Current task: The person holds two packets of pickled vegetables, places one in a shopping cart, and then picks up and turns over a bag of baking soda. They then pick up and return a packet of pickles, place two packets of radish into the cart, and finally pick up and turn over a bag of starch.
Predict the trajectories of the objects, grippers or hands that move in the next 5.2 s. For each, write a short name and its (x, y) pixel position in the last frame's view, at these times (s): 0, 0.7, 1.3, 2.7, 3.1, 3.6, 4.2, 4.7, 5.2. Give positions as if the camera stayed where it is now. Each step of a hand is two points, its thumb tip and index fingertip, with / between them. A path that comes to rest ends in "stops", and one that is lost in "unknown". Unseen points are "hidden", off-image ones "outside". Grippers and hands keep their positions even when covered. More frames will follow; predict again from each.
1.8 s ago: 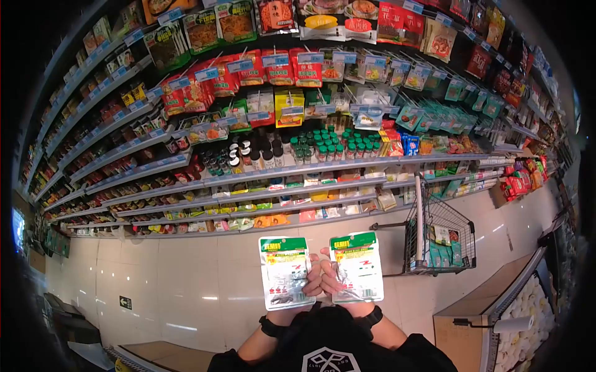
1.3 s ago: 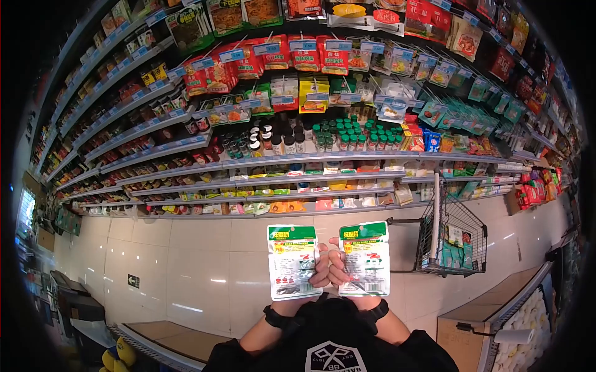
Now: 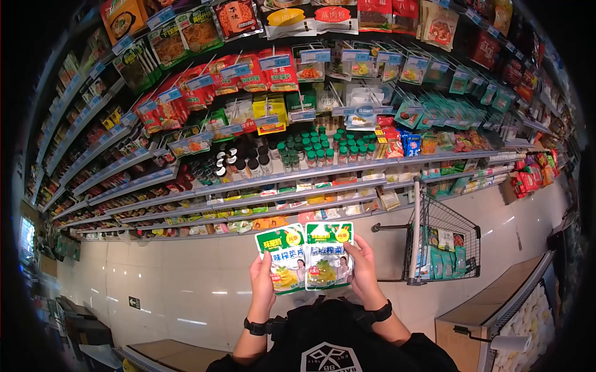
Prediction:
green and white pickled vegetable packet: (283, 259) (330, 224) (338, 173) (424, 116) (433, 116) (436, 115) (436, 111) (428, 103) (429, 91)
green and white pickled vegetable packet: (330, 256) (388, 201) (383, 142) (444, 79) (437, 72) (436, 64) (427, 57) stops
left hand: (265, 253)/(274, 250) (317, 210)/(328, 209) (328, 154)/(336, 156) (435, 91)/(431, 81) (440, 83)/(427, 76) (440, 88)/(429, 77) (435, 83)/(430, 79) (417, 86)/(418, 88) (445, 94)/(436, 73)
right hand: (344, 247)/(342, 235) (396, 199)/(391, 195) (387, 154)/(386, 149) (447, 97)/(447, 95) (439, 86)/(441, 84) (436, 76)/(440, 73) (427, 71)/(433, 67) (436, 93)/(432, 91) (439, 82)/(443, 77)

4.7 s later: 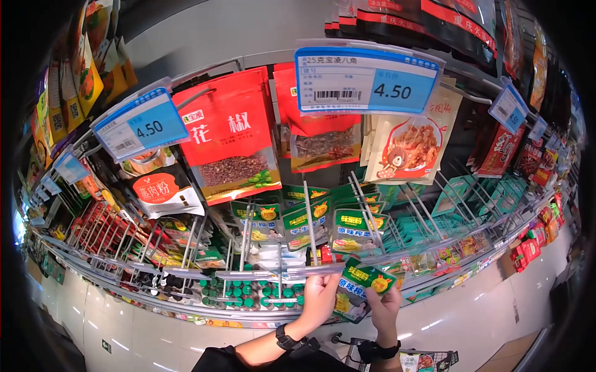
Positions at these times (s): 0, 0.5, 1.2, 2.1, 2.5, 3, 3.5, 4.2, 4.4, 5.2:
green and white pickled vegetable packet: (361, 290) (370, 270) (366, 249) (353, 229) stops
wire shopping cart: (424, 361) (424, 361) (424, 361) (424, 361) (424, 361) (424, 361) outside outside outside outside
left hand: (339, 273)/(343, 274) (375, 312)/(368, 276) (367, 317)/(354, 275) outside outside outside outside/(356, 371) outside outside outside/(369, 365)
right hand: (371, 290)/(370, 279) (384, 267)/(402, 247) (372, 245)/(390, 226) (338, 342)/(351, 335) outside outside outside outside outside outside

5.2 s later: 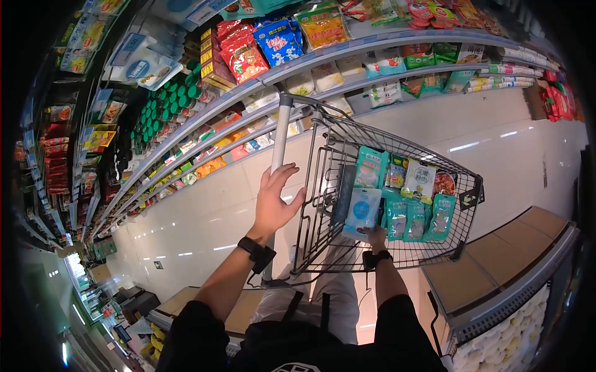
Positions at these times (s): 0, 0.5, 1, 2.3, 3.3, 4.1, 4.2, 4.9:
white and blue baking soda bag: (362, 213) (382, 252) (200, 359) (186, 371) (181, 367) (132, 334) (125, 336) (99, 299)
wire shopping cart: (377, 195) (370, 224) (361, 260) stops
left hand: (302, 190)/(297, 170) (267, 219)/(252, 197) (190, 366)/(196, 358) outside outside/(173, 369) (138, 348)/(139, 322) (126, 349)/(123, 329) (94, 312)/(87, 295)
right hand: (363, 228)/(368, 227) (380, 286)/(383, 285) outside outside outside outside outside (124, 322)/(104, 315)

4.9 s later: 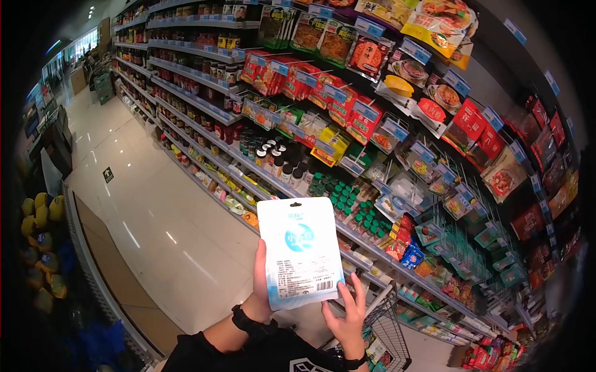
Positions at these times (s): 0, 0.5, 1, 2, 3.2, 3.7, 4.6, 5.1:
white and blue baking soda bag: (300, 251) (247, 193) (259, 178) (390, 278) (442, 291) (433, 258) (431, 240) (430, 238)
wire shopping cart: (380, 339) (373, 339) (373, 345) outside outside outside stops
left hand: (264, 238)/(301, 230) (242, 210)/(271, 211) (261, 189)/(299, 198) (358, 265)/(374, 271) (414, 286)/(412, 279) (425, 262)/(423, 253) (434, 238)/(439, 220) (433, 238)/(439, 219)
right hand: (325, 304)/(339, 284) (334, 334)/(354, 322) (339, 341)/(352, 327) outside (391, 355)/(399, 354) (414, 279)/(414, 274) (418, 259)/(418, 256) (419, 258)/(419, 256)

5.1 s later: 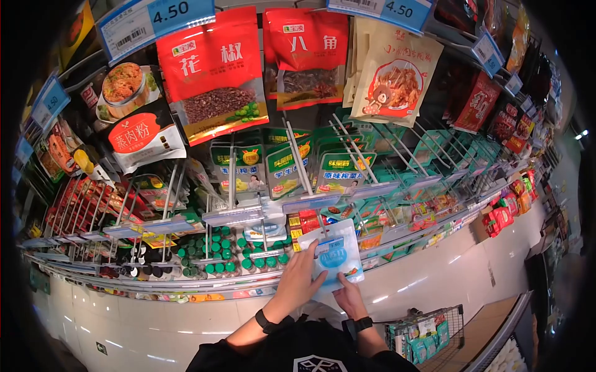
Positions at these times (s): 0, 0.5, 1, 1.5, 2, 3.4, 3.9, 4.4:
white and blue baking soda bag: (332, 254) (324, 242) (313, 221) (322, 215) (331, 209) stops
wire shopping cart: (426, 337) (426, 337) (426, 337) (426, 337) (424, 343) (430, 327) (431, 319) (429, 312)
left hand: (326, 272)/(316, 241) (324, 272)/(315, 240) (322, 275)/(316, 241) (321, 278)/(315, 243) (321, 327)/(327, 309) (376, 352)/(383, 338) (405, 343)/(408, 328) (416, 304)/(418, 286)
right hand: (340, 274)/(341, 264) (333, 265)/(331, 257) (313, 234)/(308, 233) (358, 289)/(357, 284) (401, 369)/(403, 368) (407, 366)/(405, 365) (403, 355)/(405, 348) (412, 342)/(411, 338)

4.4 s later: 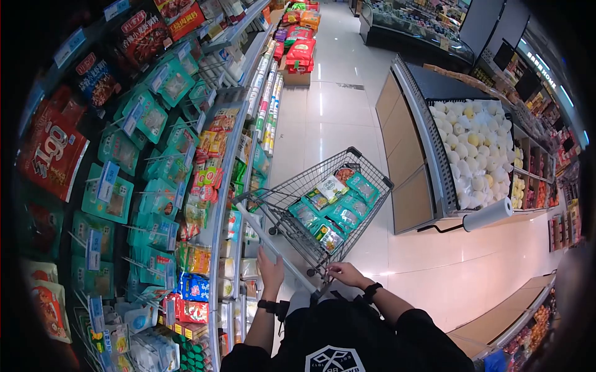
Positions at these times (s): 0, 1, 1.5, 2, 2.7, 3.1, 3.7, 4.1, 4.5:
green-topped pickled greens packet: (328, 236) (329, 233) (330, 234) (365, 246) outside outside outside outside outside
wire shopping cart: (321, 212) (321, 199) (326, 211) (332, 215) stops
left hand: (281, 257)/(262, 245) (286, 239)/(278, 241) (289, 249)/(281, 252) (349, 269)/(342, 266) outside outside outside outside outside
right hand: (329, 273)/(326, 268) (331, 238)/(333, 230) (333, 239)/(333, 237) (369, 233)/(368, 229) outside outside outside outside outside

